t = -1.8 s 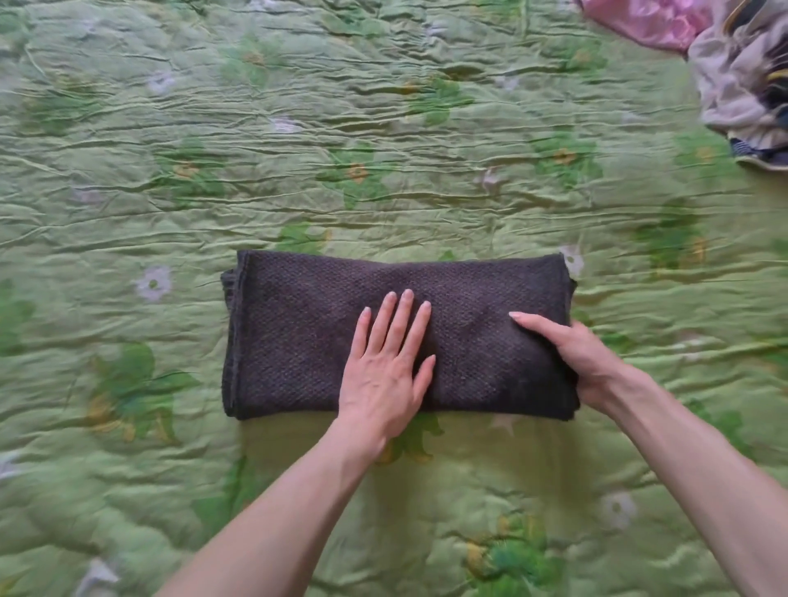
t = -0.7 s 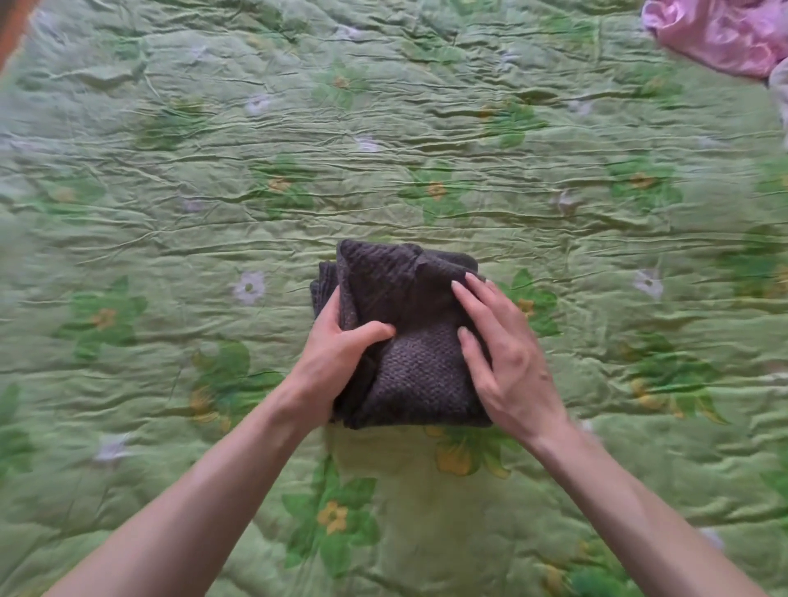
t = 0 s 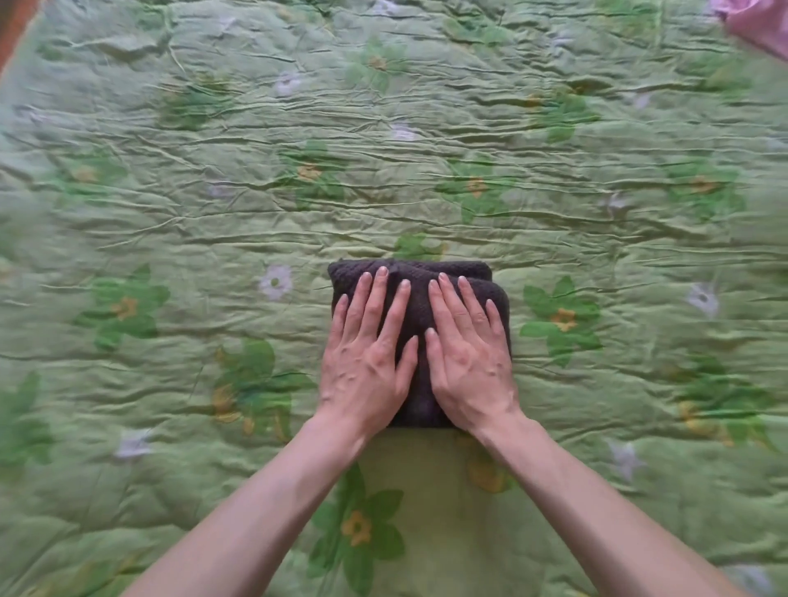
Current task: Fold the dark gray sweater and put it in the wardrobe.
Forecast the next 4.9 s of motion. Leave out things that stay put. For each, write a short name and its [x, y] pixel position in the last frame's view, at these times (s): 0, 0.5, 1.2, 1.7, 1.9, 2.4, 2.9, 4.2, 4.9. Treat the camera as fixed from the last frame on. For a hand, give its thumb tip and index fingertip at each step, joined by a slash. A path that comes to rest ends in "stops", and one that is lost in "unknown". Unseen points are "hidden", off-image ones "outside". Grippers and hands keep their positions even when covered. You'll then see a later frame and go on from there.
dark gray knit sweater: [419, 342] [421, 338] [427, 359] [663, 477] hidden hidden hidden hidden hidden
left hand: [411, 337]/[399, 282] [400, 314]/[381, 271] [401, 346]/[392, 343] [700, 445]/[522, 343] unknown
right hand: [436, 330]/[440, 283] [458, 311]/[471, 268] [477, 359]/[491, 334] unknown

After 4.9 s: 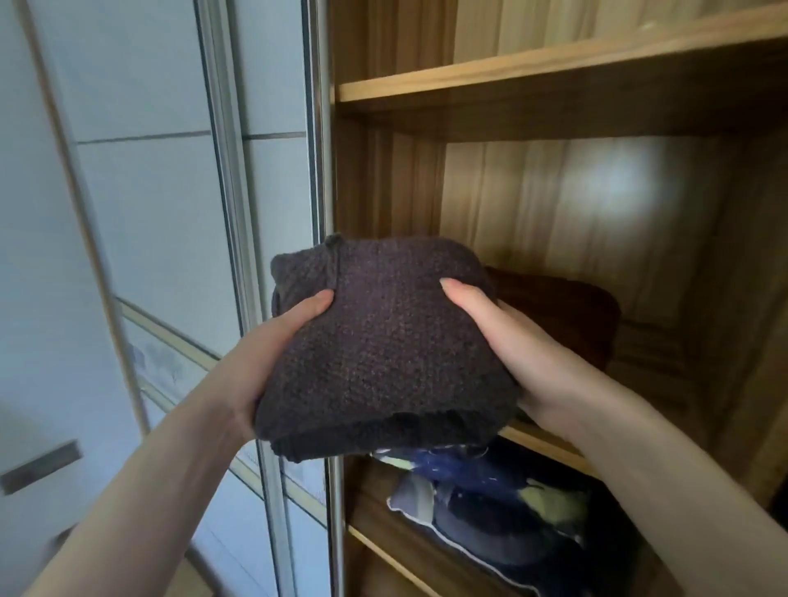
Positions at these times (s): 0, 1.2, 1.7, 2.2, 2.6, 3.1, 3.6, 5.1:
dark gray knit sweater: [387, 345] [514, 255] [513, 274] [522, 291] [490, 264] [490, 264] [490, 264] hidden
white sliding wardrobe door: [281, 222] [281, 222] [281, 222] [281, 222] [281, 222] [293, 208] [287, 208] [433, 262]
left hand: [335, 300]/[348, 326] [483, 216]/[487, 241] [515, 228]/[521, 215] [526, 248]/[524, 239] [409, 249]/[417, 242] [309, 277]/[288, 233] [313, 284]/[298, 242] [465, 317]/[459, 261]
right hand: [434, 276]/[434, 288] [563, 214]/[560, 247] [510, 230]/[532, 213] [531, 256]/[552, 239] [485, 243]/[501, 208] [277, 250]/[296, 203] [309, 231]/[305, 185] [520, 302]/[555, 243]

